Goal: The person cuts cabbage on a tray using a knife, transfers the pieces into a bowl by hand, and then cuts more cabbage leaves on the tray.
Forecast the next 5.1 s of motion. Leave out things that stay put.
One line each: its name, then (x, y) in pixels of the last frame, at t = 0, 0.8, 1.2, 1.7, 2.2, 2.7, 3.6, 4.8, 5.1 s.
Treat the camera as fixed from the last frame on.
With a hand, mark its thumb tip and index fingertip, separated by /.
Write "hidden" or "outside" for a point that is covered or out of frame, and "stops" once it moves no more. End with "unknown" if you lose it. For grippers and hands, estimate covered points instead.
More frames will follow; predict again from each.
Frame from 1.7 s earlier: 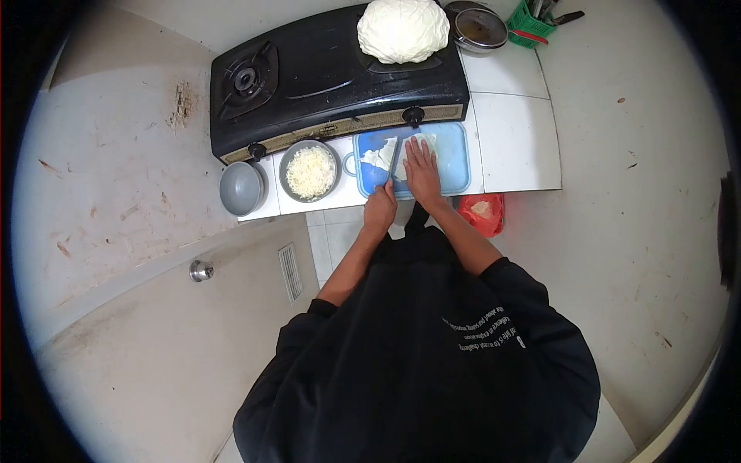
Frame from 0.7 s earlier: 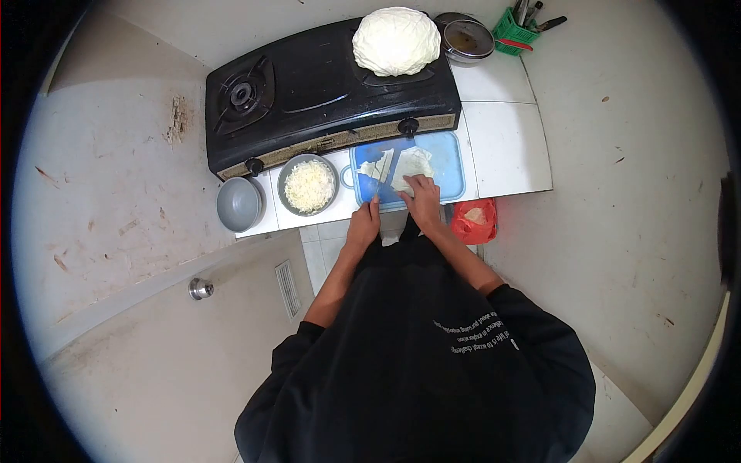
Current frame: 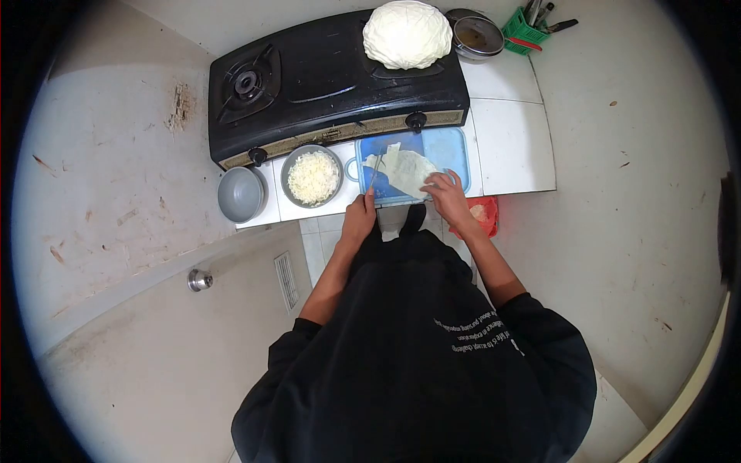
kitchen knife: (376, 170) (401, 173) (402, 169) (410, 165) (406, 162) (395, 171) (408, 178) (406, 196) (408, 175)
left hand: (371, 190)/(369, 205) (400, 193)/(395, 208) (402, 190)/(396, 204) (407, 183)/(398, 195) (401, 182)/(390, 191) (388, 188)/(384, 201) (405, 197)/(401, 209) (403, 221)/(395, 232) (404, 199)/(397, 211)
right hand: (434, 195)/(422, 188) (438, 169)/(444, 151) (421, 181)/(420, 162) (418, 180)/(417, 162) (417, 182)/(417, 163) (409, 181)/(405, 164) (419, 184)/(420, 167) (415, 184)/(416, 164) (415, 171)/(416, 153)

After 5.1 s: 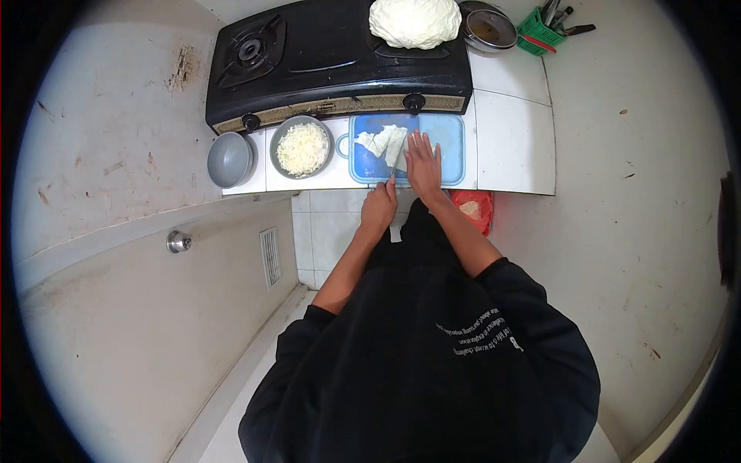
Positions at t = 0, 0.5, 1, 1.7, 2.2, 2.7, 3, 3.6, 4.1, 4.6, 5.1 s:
kitchen knife: (399, 156) (395, 168) (395, 169) (396, 161) (385, 158) (381, 155) (377, 151) (399, 160) (405, 155) (407, 155) (398, 169)
left hand: (392, 181)/(384, 193) (390, 187)/(383, 200) (388, 190)/(382, 204) (389, 181)/(382, 194) (378, 178)/(375, 191) (376, 172)/(372, 187) (372, 170)/(370, 186) (392, 180)/(385, 194) (396, 172)/(387, 186) (397, 171)/(388, 186) (389, 194)/(378, 207)
right hand: (407, 154)/(411, 135) (408, 154)/(411, 135) (408, 155)/(410, 136) (413, 156)/(415, 137) (394, 176)/(396, 156) (418, 159)/(426, 147) (420, 159)/(418, 140) (420, 156)/(425, 139) (416, 161)/(416, 147) stops

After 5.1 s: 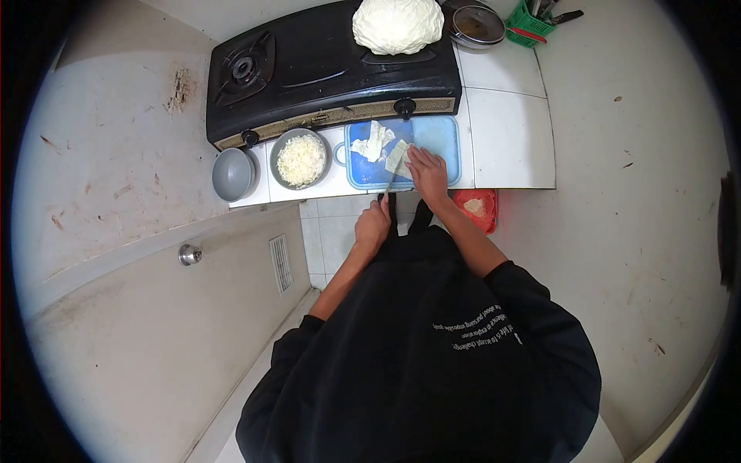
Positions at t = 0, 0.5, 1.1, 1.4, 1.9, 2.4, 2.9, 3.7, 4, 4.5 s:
left hand: (386, 199)/(378, 211) (379, 179)/(372, 191) (374, 186)/(371, 199) (386, 186)/(389, 202) (404, 188)/(404, 201) (405, 186)/(401, 202) (401, 207)/(396, 220) (394, 193)/(391, 207) (394, 192)/(392, 204) (400, 188)/(399, 201)

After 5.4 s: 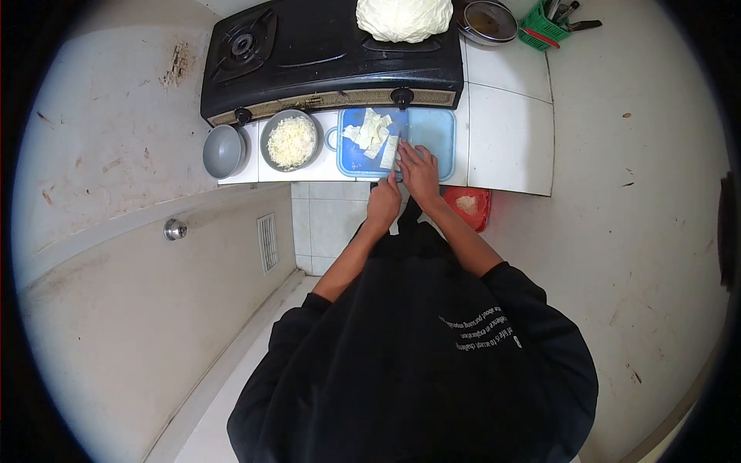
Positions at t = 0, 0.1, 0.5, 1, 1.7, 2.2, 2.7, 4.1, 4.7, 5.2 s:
kitchen knife: (397, 152) (399, 147) (392, 165) (390, 168) (375, 160) (387, 157) (382, 157) (394, 160) (395, 162) (383, 154)
cabbage leaf: (395, 153) (395, 153) (395, 153) (402, 153) (396, 160) (400, 159) (396, 160) (401, 162) (413, 156) (392, 160)
left hand: (392, 173)/(389, 189) (393, 169)/(390, 183) (389, 190)/(382, 202) (384, 192)/(377, 203) (368, 180)/(365, 193) (380, 180)/(378, 190) (374, 180)/(373, 192) (386, 185)/(383, 200) (387, 186)/(380, 197) (376, 177)/(375, 187)
right hand: (400, 163)/(401, 147) (400, 163)/(401, 148) (401, 161)/(401, 147) (402, 158)/(403, 146) (407, 160)/(408, 150) (411, 156)/(412, 153) (404, 152)/(406, 149) (408, 160)/(411, 158) (418, 156)/(419, 154) (391, 163)/(393, 149)

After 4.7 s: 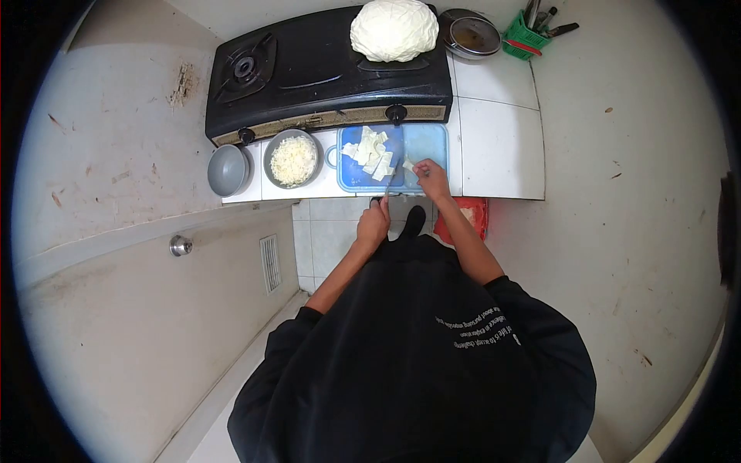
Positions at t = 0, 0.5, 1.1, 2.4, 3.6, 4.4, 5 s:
kitchen knife: (393, 176) (381, 168) (381, 170) (391, 169) (390, 174) (365, 165) (363, 165)
cabbage leaf: (409, 166) (386, 167) (404, 154) stops
left hand: (386, 199)/(379, 210) (375, 190)/(374, 200) (374, 191)/(373, 205) (382, 188)/(378, 204) (382, 197)/(377, 210) (361, 187)/(361, 200) (359, 184)/(359, 198)
right hand: (414, 169)/(415, 167) (388, 176)/(390, 163) (407, 162)/(415, 149) (404, 173)/(403, 159) (401, 178)/(401, 165) (407, 163)/(408, 150) (390, 165)/(391, 159)

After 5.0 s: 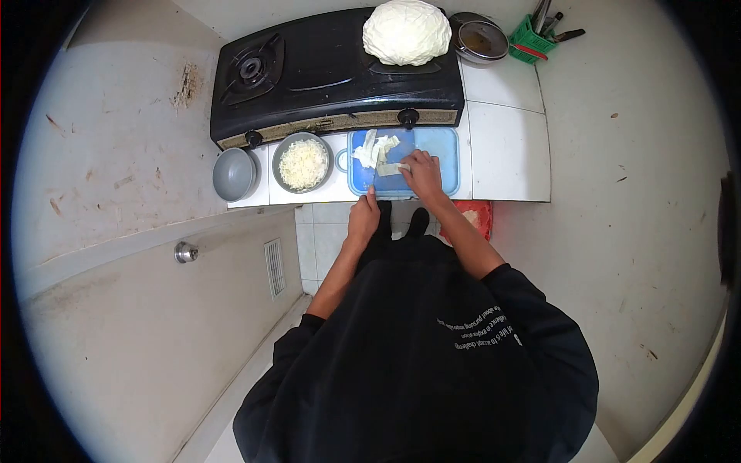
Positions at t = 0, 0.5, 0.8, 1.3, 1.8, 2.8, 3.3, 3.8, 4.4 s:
kitchen knife: (375, 169) (399, 172) (398, 175) (399, 177) (407, 167) (375, 170) (372, 172) (368, 165) (364, 168)
left hand: (372, 189)/(371, 203) (390, 195)/(387, 210) (390, 195)/(386, 210) (389, 196)/(385, 211) (398, 187)/(390, 199) (366, 195)/(364, 207) (362, 191)/(361, 205) (358, 183)/(356, 200) (356, 187)/(354, 202)
right hand: (402, 169)/(403, 164) (416, 183)/(409, 168) (415, 184)/(410, 170) (414, 182)/(410, 170) (416, 183)/(409, 171) (398, 170)/(399, 158) (416, 176)/(410, 161) (406, 170)/(404, 157) (410, 174)/(401, 165)

